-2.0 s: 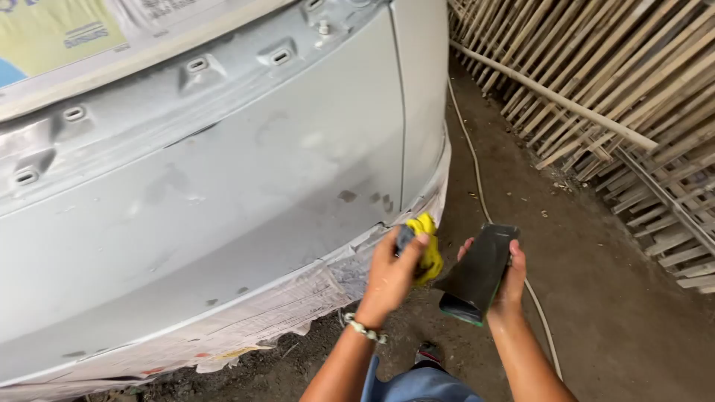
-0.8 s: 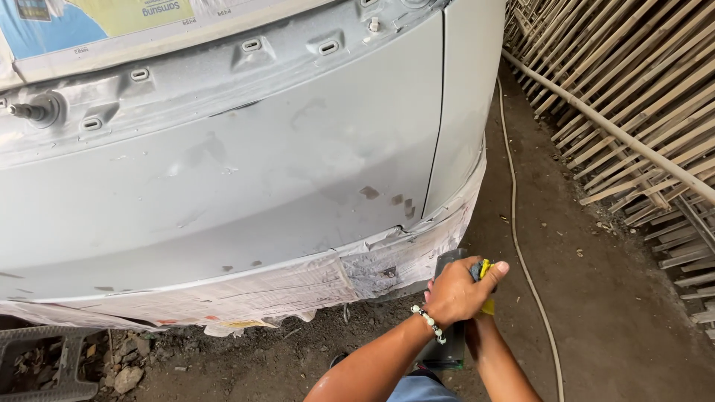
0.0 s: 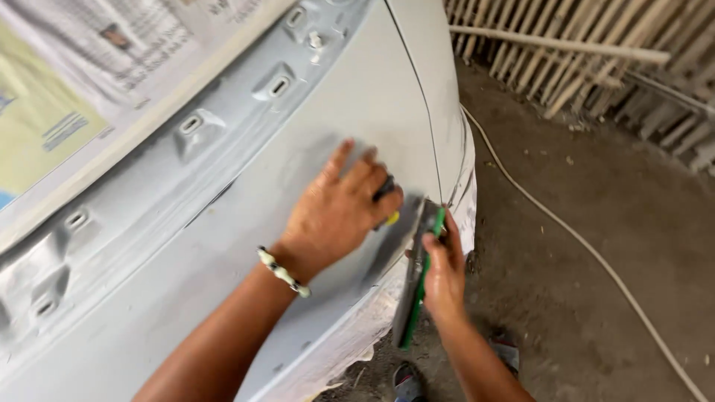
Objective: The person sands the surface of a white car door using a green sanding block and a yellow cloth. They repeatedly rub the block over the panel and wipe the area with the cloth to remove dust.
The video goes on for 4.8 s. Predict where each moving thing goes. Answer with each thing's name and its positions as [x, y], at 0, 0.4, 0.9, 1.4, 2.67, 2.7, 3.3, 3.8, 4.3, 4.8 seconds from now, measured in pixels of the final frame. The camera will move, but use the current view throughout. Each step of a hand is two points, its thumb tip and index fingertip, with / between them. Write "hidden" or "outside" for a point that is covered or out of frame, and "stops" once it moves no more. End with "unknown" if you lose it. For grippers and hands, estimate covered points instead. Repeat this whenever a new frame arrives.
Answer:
green sanding block with sandpaper: [418, 275] [384, 255] [374, 262] [357, 280] [360, 274] [368, 265] [366, 274] [355, 283] [386, 250] [374, 266]
left hand: [374, 207]/[392, 192] [370, 201]/[383, 180] [371, 203]/[384, 186] [376, 204]/[384, 185] [375, 205]/[387, 187] [374, 205]/[388, 186] [382, 208]/[394, 188] [377, 207]/[392, 187] [379, 205]/[395, 186] [378, 212]/[391, 191]
right hand: [427, 238]/[444, 210] [392, 220]/[426, 201] [380, 230]/[412, 209] [359, 253]/[389, 229] [367, 243]/[400, 218] [371, 240]/[402, 215] [375, 247]/[405, 224] [367, 252]/[399, 225] [404, 219]/[434, 195] [385, 235]/[417, 212]

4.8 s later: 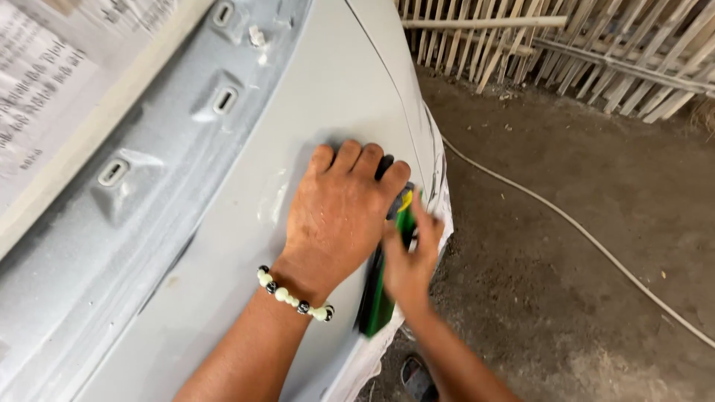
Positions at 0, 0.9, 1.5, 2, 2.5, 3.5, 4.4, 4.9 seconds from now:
green sanding block with sandpaper: [387, 266] [396, 261] [400, 247] [393, 249] [389, 276] [403, 250] [398, 258] [395, 271]
left hand: [383, 203]/[391, 176] [377, 189]/[391, 165] [381, 193]/[389, 173] [380, 195]/[389, 175] [379, 197]/[391, 172] [378, 198]/[398, 164] [386, 203]/[394, 174] [385, 212]/[398, 169]
right hand: [388, 229]/[415, 194] [389, 227]/[417, 195] [400, 208]/[425, 180] [394, 221]/[419, 191] [386, 236]/[412, 204] [378, 242]/[409, 207] [396, 219]/[411, 197] [387, 234]/[403, 213]

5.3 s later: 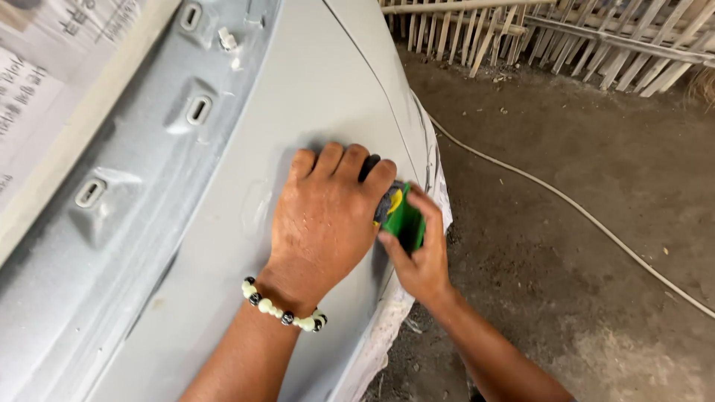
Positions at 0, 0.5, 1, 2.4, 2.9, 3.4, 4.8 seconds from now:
green sanding block with sandpaper: [407, 228] [402, 229] [399, 237] [396, 233] [403, 241] [407, 240] [482, 321]
left hand: [372, 209]/[380, 173] [368, 207]/[379, 172] [374, 203]/[382, 175] [367, 207]/[379, 174] [369, 209]/[380, 173] [370, 207]/[382, 171] [397, 292]/[392, 273]
right hand: [386, 237]/[414, 197] [381, 253]/[402, 218] [374, 264]/[394, 225] [382, 228]/[406, 195] [385, 228]/[413, 202] [378, 234]/[404, 206] [477, 268]/[475, 253]

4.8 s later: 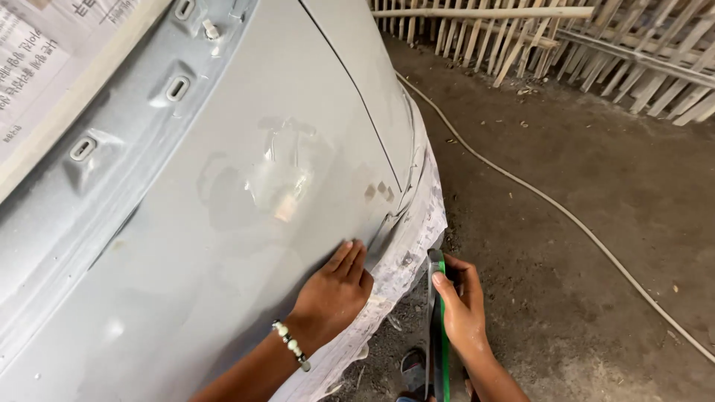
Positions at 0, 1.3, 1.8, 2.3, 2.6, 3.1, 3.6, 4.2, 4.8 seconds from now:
green sanding block with sandpaper: [438, 326] [360, 233] [348, 272] [348, 262] [349, 253] [396, 237] [395, 280] [371, 255] [362, 270]
yellow and grey cloth: hidden [304, 268] [306, 262] [308, 260] [309, 258] [314, 250] [357, 237] [346, 238] [345, 188]
left hand: [355, 287]/[354, 269] [303, 266]/[289, 234] [308, 263]/[291, 231] [309, 260]/[291, 229] [308, 260]/[294, 231] [312, 240]/[299, 205] [349, 209]/[358, 165] [344, 235]/[353, 195] [333, 183]/[339, 165]
right hand: [438, 274]/[442, 260] [341, 250]/[363, 215] [316, 295]/[334, 256] [324, 287]/[337, 247] [322, 277]/[339, 237] [383, 236]/[408, 206] [381, 253]/[401, 230] [373, 206]/[389, 193] [370, 212]/[388, 199]

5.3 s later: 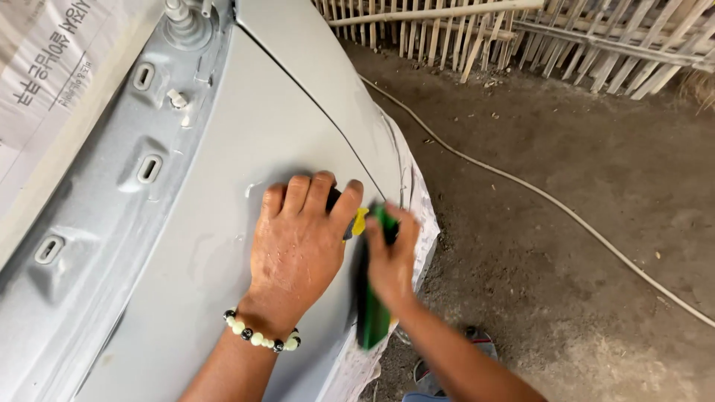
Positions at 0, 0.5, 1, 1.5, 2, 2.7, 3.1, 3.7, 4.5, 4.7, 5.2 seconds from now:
green sanding block with sandpaper: [374, 277] [399, 262] [460, 305] [432, 320] [438, 341] [431, 330] [406, 334] [395, 305] [367, 282] [372, 267] [374, 264]
yellow and grey cloth: [353, 220] [363, 218] [390, 271] [412, 315] [408, 330] [406, 312] [384, 309] [375, 260] [355, 231] stops
left hand: [333, 224]/[351, 184] [346, 216]/[352, 187] [394, 270]/[397, 241] [428, 312]/[411, 286] [432, 309]/[416, 291] [436, 304]/[400, 277] [416, 303]/[392, 280] [365, 260]/[376, 239] [354, 236]/[355, 202] [358, 238]/[357, 202] [361, 240]/[361, 206]
right hand: [378, 216]/[393, 205] [401, 208]/[413, 198] [472, 233]/[463, 229] [432, 247]/[422, 250] [433, 281]/[424, 255] [416, 269]/[411, 250] [411, 263]/[399, 258] [400, 252]/[404, 233] [373, 237]/[389, 218] [375, 238]/[389, 216] [380, 235]/[390, 215]

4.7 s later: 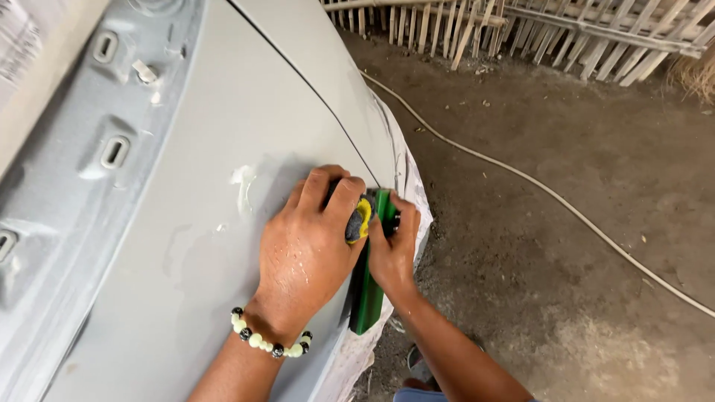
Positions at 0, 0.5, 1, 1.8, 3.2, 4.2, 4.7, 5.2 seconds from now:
green sanding block with sandpaper: [371, 262] [373, 259] [376, 267] [372, 286] [380, 276] [371, 304] [364, 301] [410, 284]
left hand: [358, 231]/[358, 191] [363, 233]/[362, 195] [361, 234]/[361, 193] [359, 235]/[361, 191] [357, 239]/[364, 189] [361, 236]/[365, 192] [362, 241]/[366, 193] [375, 211]/[374, 189]
right hand: [373, 231]/[387, 208] [378, 228]/[389, 206] [375, 231]/[390, 210] [372, 238]/[389, 218] [365, 242]/[383, 217] [358, 255]/[379, 233] [344, 262]/[367, 233] [429, 231]/[434, 221]

